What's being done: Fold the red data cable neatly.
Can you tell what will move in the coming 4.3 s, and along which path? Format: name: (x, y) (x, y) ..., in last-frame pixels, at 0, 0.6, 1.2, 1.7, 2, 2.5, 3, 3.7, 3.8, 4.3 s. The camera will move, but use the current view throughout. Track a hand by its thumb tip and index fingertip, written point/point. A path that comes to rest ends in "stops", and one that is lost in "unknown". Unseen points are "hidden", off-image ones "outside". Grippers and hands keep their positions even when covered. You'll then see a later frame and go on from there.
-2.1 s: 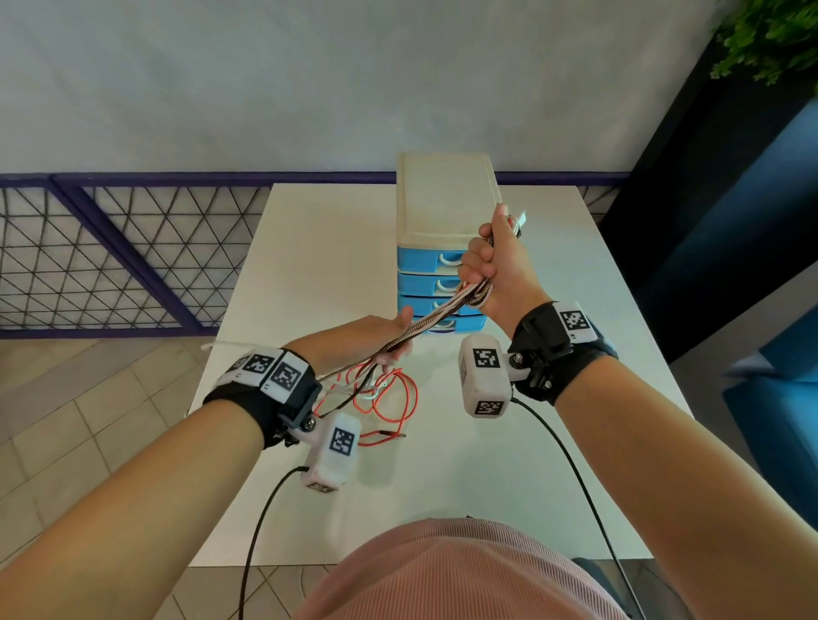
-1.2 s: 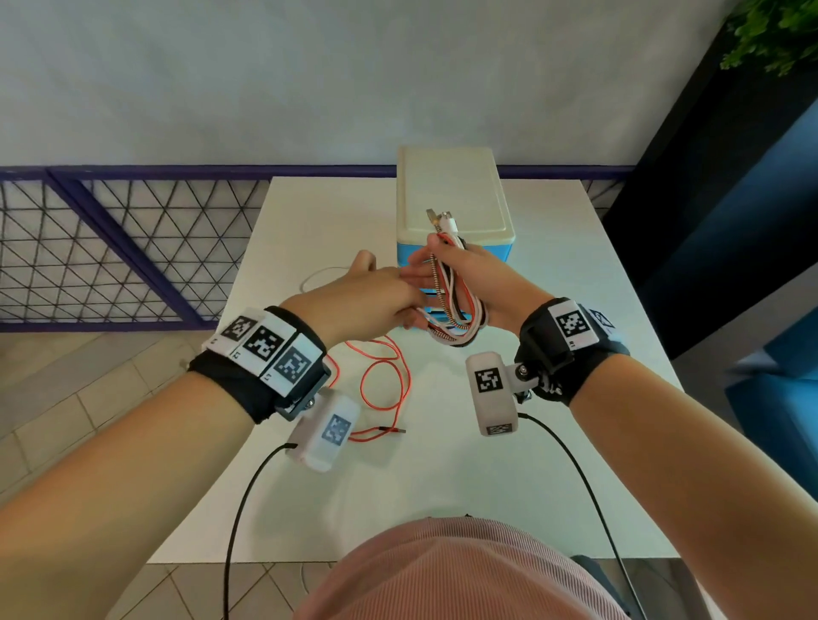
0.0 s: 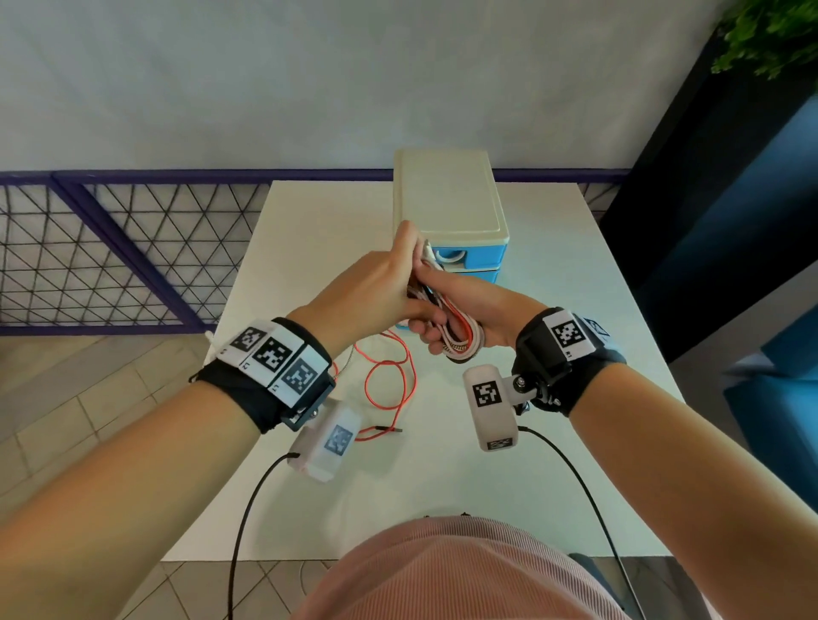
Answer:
bundle of red, white and black data cables: (449, 317) (438, 314) (449, 313) (455, 297) (446, 296) (448, 292) (451, 275) (487, 273) stops
left hand: (446, 313)/(419, 262) (407, 282)/(397, 314) (407, 284)/(400, 323) (398, 284)/(390, 309) (445, 283)/(434, 300) (444, 302)/(429, 320) (446, 353)/(428, 380) (387, 320)/(403, 341) (386, 315)/(405, 334) (397, 321)/(395, 357)
right hand: (411, 258)/(415, 315) (398, 287)/(404, 300) (410, 303)/(415, 321) (427, 251)/(424, 279) (441, 221)/(408, 281) (411, 264)/(411, 284) (450, 205)/(452, 238) (501, 199)/(504, 224) (503, 198)/(506, 223) (493, 201)/(495, 225)

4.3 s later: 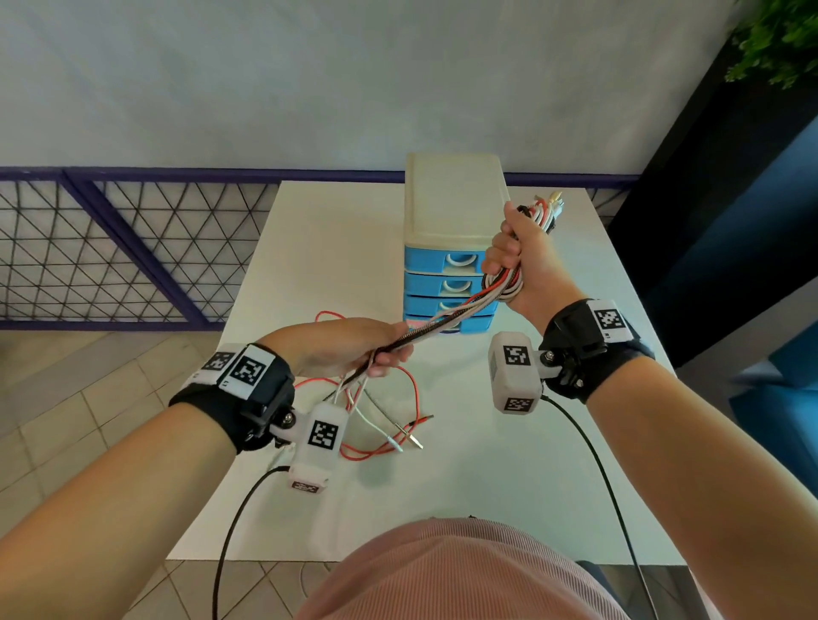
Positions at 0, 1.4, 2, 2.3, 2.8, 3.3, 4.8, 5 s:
bundle of red, white and black data cables: (504, 281) (452, 342) (470, 329) (480, 321) (478, 304) (458, 306) (474, 283) (492, 274)
left hand: (410, 324)/(407, 360) (409, 332)/(400, 294) (393, 332)/(380, 351) (397, 313)/(387, 351) (400, 297)/(413, 328) (435, 296)/(443, 307) (458, 317)/(454, 370) (427, 327)/(431, 378)
right hand: (507, 206)/(509, 230) (401, 336)/(400, 338) (433, 318)/(442, 325) (452, 306)/(460, 314) (448, 280)/(453, 288) (439, 243)/(421, 284) (466, 217)/(477, 236) (483, 213)/(498, 233)

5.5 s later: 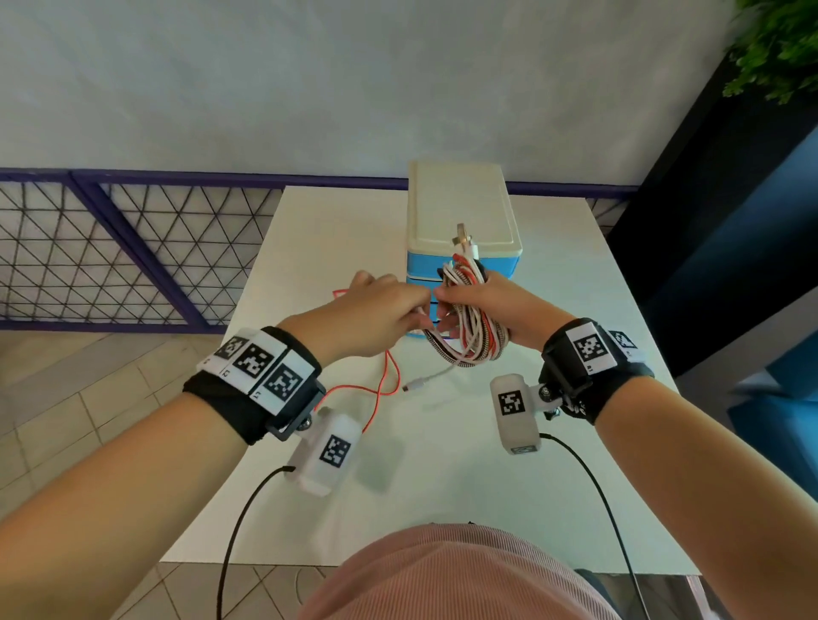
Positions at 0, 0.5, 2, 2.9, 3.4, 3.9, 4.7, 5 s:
bundle of red, white and black data cables: (470, 317) (463, 332) (461, 323) (469, 324) (462, 315) (499, 285) (481, 337) (474, 335)
left hand: (427, 314)/(416, 321) (445, 312)/(427, 282) (434, 296)/(405, 255) (430, 272)/(442, 273) (459, 311)/(444, 331) (427, 371)/(434, 381) (434, 314)/(416, 311) (427, 325)/(418, 325)
right hand: (433, 293)/(435, 304) (428, 306)/(409, 323) (429, 306)/(420, 292) (439, 275)/(435, 299) (436, 301)/(443, 288) (475, 262)/(470, 267) (451, 331)/(451, 330) (450, 318)/(445, 319)

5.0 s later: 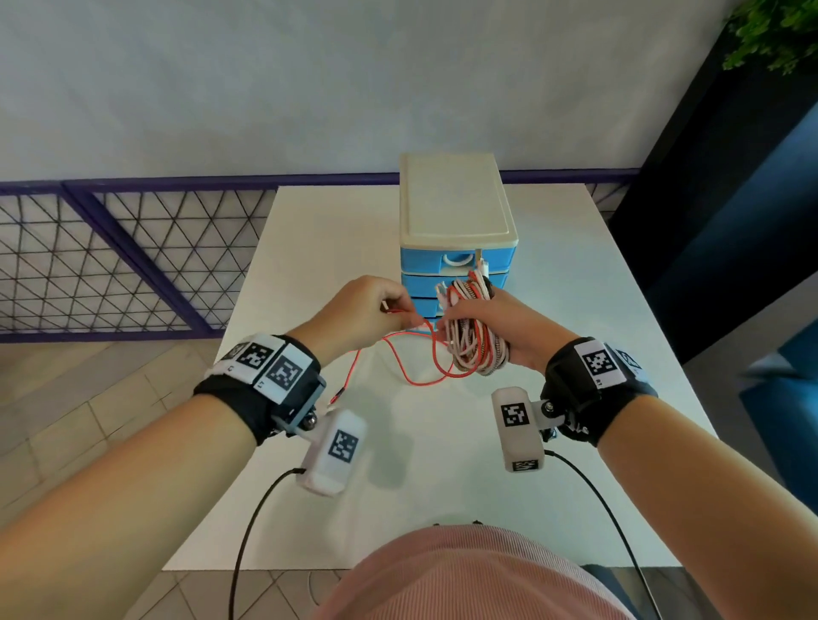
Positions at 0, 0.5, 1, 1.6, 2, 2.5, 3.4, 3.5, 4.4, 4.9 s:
bundle of red, white and black data cables: (470, 330) (465, 336) (473, 311) (454, 315) (500, 263) (473, 309) (501, 308) (493, 310) (510, 275) (466, 319)
left hand: (421, 321)/(412, 322) (434, 321)/(425, 323) (436, 323)/(444, 327) (455, 306)/(444, 314) (431, 359)/(439, 380) (432, 317)/(432, 319) (387, 319)/(396, 332) (401, 318)/(411, 322) (423, 345)/(427, 362) (438, 333)/(435, 327)
right hand: (444, 313)/(440, 314) (436, 330)/(429, 326) (448, 296)/(457, 280) (426, 290)/(429, 295) (485, 236)/(493, 234) (436, 294)/(440, 286) (469, 286)/(473, 283) (461, 282)/(464, 281) (491, 255)/(498, 249) (427, 306)/(427, 299)

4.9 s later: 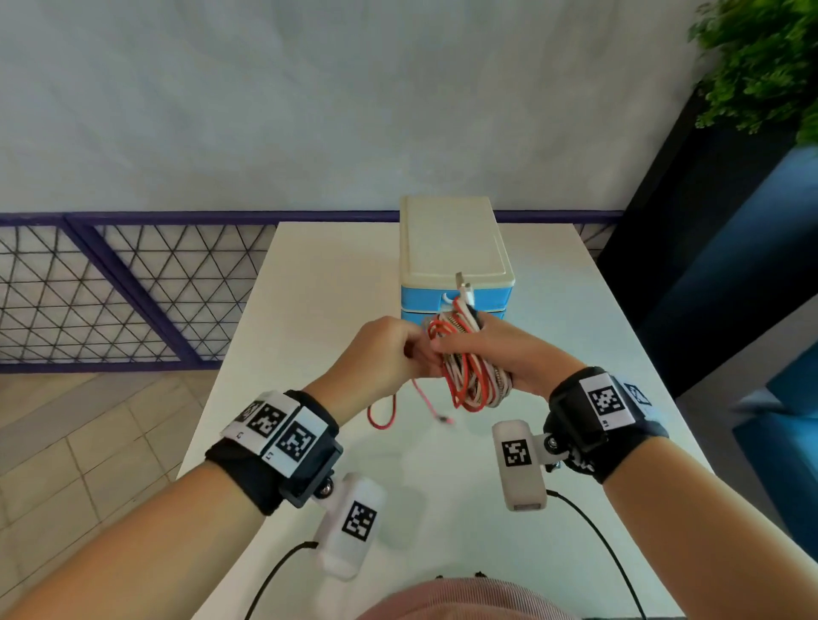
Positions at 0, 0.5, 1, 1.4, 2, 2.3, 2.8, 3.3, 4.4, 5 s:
bundle of red, white and black data cables: (468, 358) (486, 358) (493, 347) (485, 338) (491, 340) (493, 334) (469, 344) (466, 337) (453, 362) (445, 399)
left hand: (440, 372)/(437, 366) (413, 368)/(413, 361) (379, 366)/(381, 371) (382, 396)/(377, 387) (399, 350)/(405, 349) (414, 349)/(433, 366) (443, 344)/(446, 349) (454, 339)/(436, 371) (409, 342)/(415, 314) (415, 364)/(445, 333)
right hand: (429, 346)/(429, 338) (455, 349)/(455, 342) (469, 335)/(473, 322) (463, 321)/(465, 308) (472, 320)/(474, 317) (473, 313)/(475, 310) (443, 315)/(445, 316) (443, 321)/(447, 309) (428, 354)/(423, 353) (405, 388)/(399, 390)

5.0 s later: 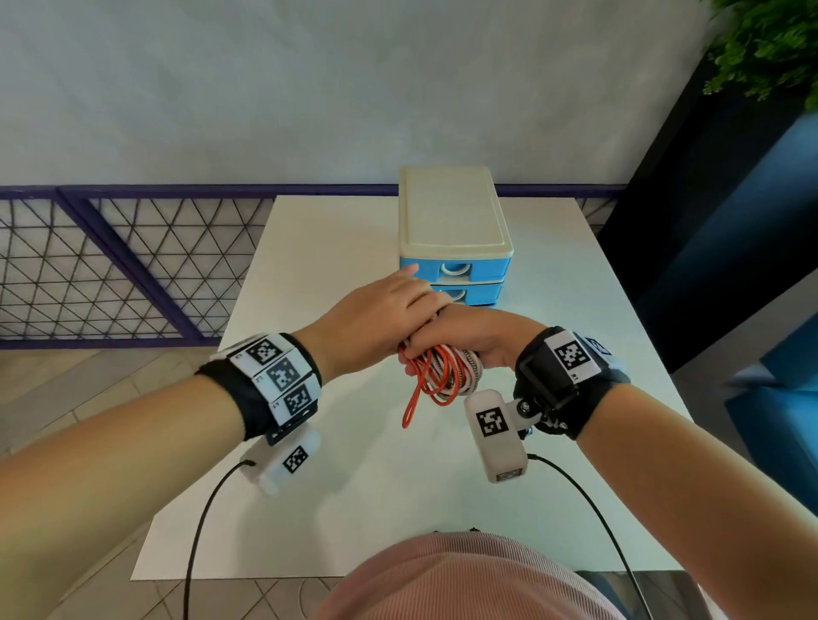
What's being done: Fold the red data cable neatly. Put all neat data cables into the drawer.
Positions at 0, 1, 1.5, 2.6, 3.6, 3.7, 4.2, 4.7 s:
bundle of red, white and black data cables: (442, 366) (420, 337) (437, 308) (470, 284) (451, 277) (448, 279) (433, 277) (449, 279)
top blue plastic drawer: (455, 270) (455, 270) (462, 268) (452, 303) stops
left hand: (414, 333)/(443, 301) (415, 365)/(425, 349) (432, 255)/(431, 239) (434, 322)/(432, 239) (435, 276)/(428, 267) (434, 272)/(428, 262) (434, 297)/(427, 275) (441, 338)/(436, 240)
right hand: (403, 355)/(398, 357) (433, 346)/(433, 322) (463, 311)/(452, 269) (509, 288)/(507, 280) (440, 285)/(470, 271) (452, 296)/(464, 275) (458, 292)/(458, 267) (459, 300)/(446, 281)

